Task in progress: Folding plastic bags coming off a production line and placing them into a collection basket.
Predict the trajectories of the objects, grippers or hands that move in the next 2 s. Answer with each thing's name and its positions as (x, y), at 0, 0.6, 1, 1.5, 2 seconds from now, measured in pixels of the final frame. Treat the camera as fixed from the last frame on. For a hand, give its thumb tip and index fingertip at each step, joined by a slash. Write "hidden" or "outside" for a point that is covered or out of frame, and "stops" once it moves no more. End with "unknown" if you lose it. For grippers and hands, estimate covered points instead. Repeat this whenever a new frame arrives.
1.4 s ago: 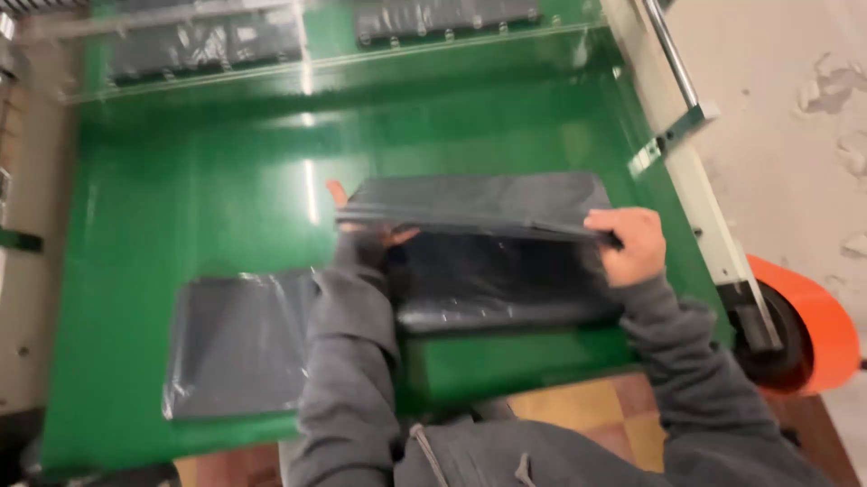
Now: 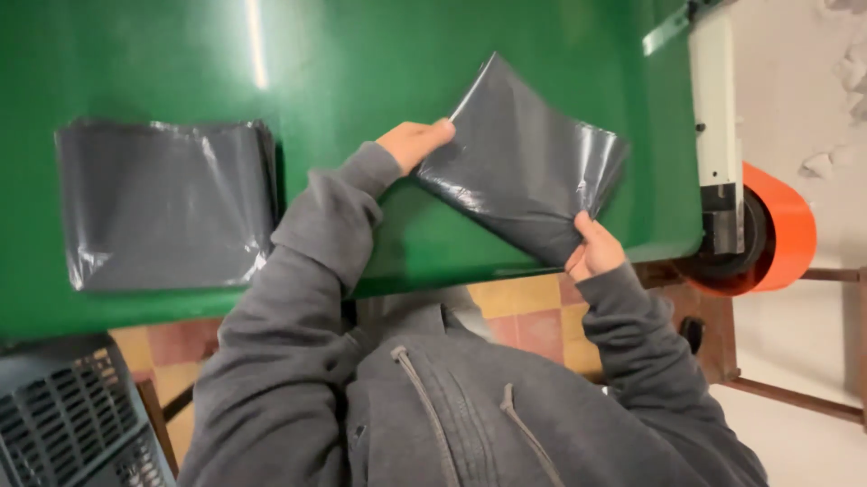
dark gray plastic bag: (526, 162) (478, 160) (189, 234) (162, 294) outside
stack of folded dark gray plastic bags: (168, 206) (168, 206) (202, 241) (239, 278) outside
left hand: (441, 119)/(448, 148) (388, 202)/(376, 190) (79, 234)/(57, 241) (116, 303)/(82, 289) outside
right hand: (579, 215)/(567, 212) (531, 172)/(526, 165) (247, 224)/(240, 199) (213, 253)/(173, 207) outside

